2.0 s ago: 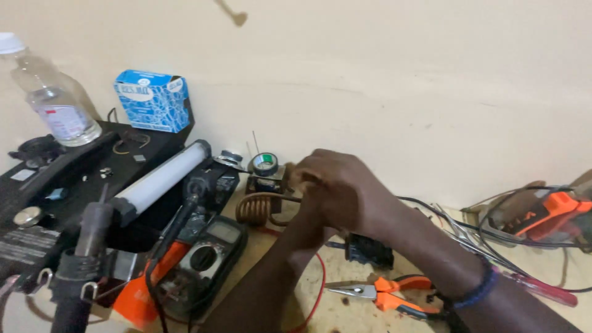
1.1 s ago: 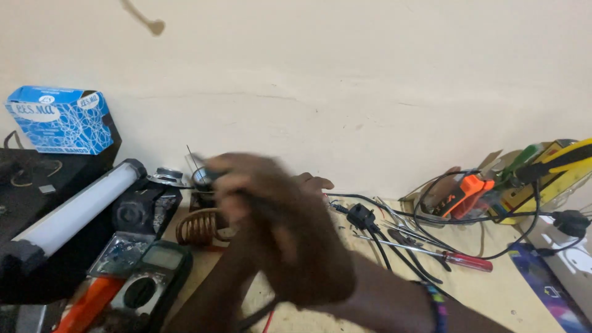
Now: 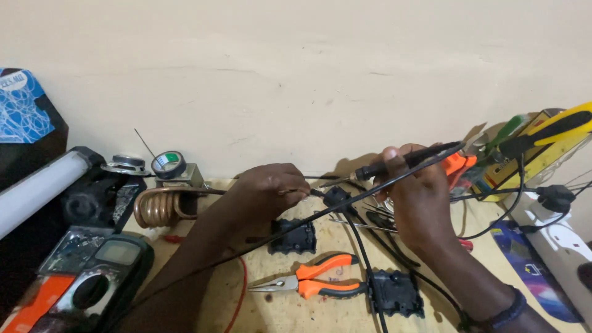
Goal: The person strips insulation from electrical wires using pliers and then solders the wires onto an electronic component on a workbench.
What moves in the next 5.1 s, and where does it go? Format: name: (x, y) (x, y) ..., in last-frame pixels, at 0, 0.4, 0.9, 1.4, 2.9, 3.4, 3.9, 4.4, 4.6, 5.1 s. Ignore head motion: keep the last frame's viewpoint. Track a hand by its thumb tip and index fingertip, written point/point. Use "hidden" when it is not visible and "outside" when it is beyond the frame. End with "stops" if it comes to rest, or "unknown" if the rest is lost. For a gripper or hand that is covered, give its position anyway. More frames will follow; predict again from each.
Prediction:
black soldering iron: (384, 168) (380, 183) (378, 184) (376, 187) (368, 190) stops
left hand: (298, 192)/(295, 197) (306, 194)/(299, 196) (307, 193)/(303, 193) (303, 201)/(299, 202) (312, 198)/(300, 198) (312, 200)/(303, 199) (311, 201)/(301, 199) (300, 207)/(302, 203) stops
right hand: (394, 151)/(390, 165) (369, 181)/(383, 173) (367, 179)/(377, 175) (364, 182)/(372, 178) (345, 186)/(347, 198) (347, 187)/(351, 196) (349, 188)/(354, 197) (350, 189)/(359, 209) stops

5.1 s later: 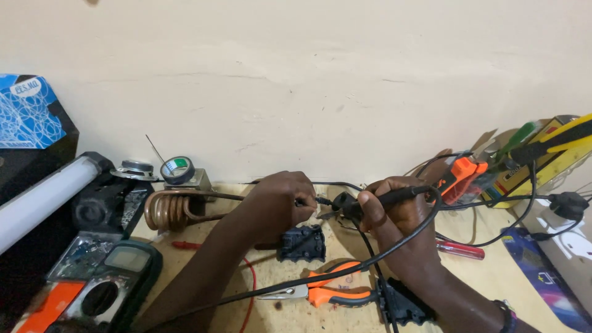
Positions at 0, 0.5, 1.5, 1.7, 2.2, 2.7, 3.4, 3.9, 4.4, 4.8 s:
black soldering iron: (381, 200) (381, 198) (367, 192) (367, 191) (367, 194) (369, 195) stops
left hand: (312, 214)/(314, 209) (311, 211)/(311, 214) (324, 204)/(311, 202) (327, 209)/(311, 202) (327, 209)/(309, 201) (325, 210)/(309, 201) (329, 206)/(310, 203) (325, 206)/(310, 202) stops
right hand: (363, 194)/(373, 214) (360, 196)/(374, 203) (352, 191)/(359, 186) (353, 188)/(360, 180) (354, 190)/(362, 183) (354, 192)/(363, 184) (358, 189)/(355, 196) (364, 187)/(363, 189) (359, 191)/(360, 192) (355, 190)/(356, 197)

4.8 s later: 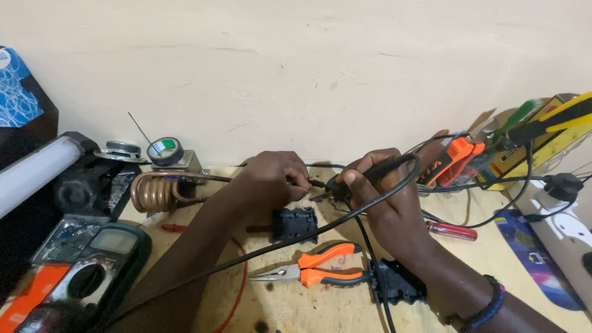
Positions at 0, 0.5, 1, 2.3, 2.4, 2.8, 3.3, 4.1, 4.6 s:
black soldering iron: (365, 177) (365, 175) (365, 175) (366, 178) (367, 178) (379, 178) (350, 113) (36, 242) hidden
left hand: (314, 192)/(307, 191) (313, 187)/(310, 189) (310, 189)/(308, 190) (308, 189)/(309, 189) (309, 190)/(308, 189) (310, 188)/(307, 188) (302, 197)/(306, 192) (304, 177)/(310, 179) (309, 177)/(310, 171)
right hand: (348, 172)/(348, 179) (348, 173)/(350, 173) (350, 172)/(352, 169) (351, 174)/(355, 173) (349, 175)/(355, 173) (355, 178)/(365, 171) (324, 110)/(328, 127) (76, 228)/(27, 240) (33, 242)/(14, 218)

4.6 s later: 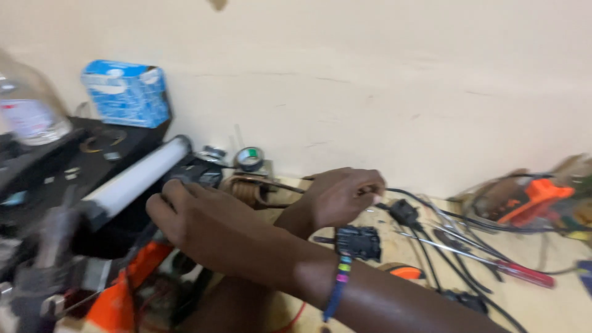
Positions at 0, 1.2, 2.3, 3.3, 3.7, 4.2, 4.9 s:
copper coil immersion heater: (253, 191) (253, 196) (256, 196) (262, 198) stops
black power cord with plug: (413, 230) (427, 242) (427, 236) (427, 235) (447, 244) (441, 237) (446, 235)
left hand: (381, 199)/(381, 193) (366, 203)/(367, 194) (369, 204)/(377, 190) (392, 187)/(390, 185) (382, 194)/(381, 195) (379, 201)/(383, 200) (390, 212)/(392, 208)
right hand: (166, 223)/(158, 202) (395, 197)/(392, 185) (400, 193)/(394, 188) (395, 203)/(392, 182) (404, 199)/(399, 189) (407, 198)/(401, 192) (403, 199)/(396, 195)

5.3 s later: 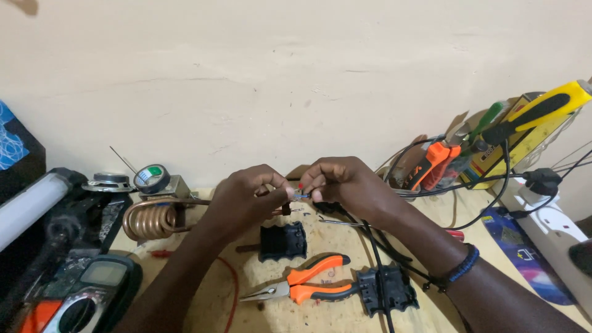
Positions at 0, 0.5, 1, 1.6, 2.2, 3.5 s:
black power cord with plug: (353, 219) (356, 222) (362, 226) (372, 238) (360, 220) (349, 221)
left hand: (291, 189)/(291, 188) (296, 178)/(285, 191) (295, 177)/(285, 189) (295, 188)/(295, 186) (295, 189)/(301, 188) (288, 209)/(296, 189)
right hand: (312, 198)/(300, 187) (312, 200)/(299, 186) (305, 193)/(294, 177) (295, 197)/(291, 185) (314, 188)/(305, 179) (315, 195)/(305, 192)

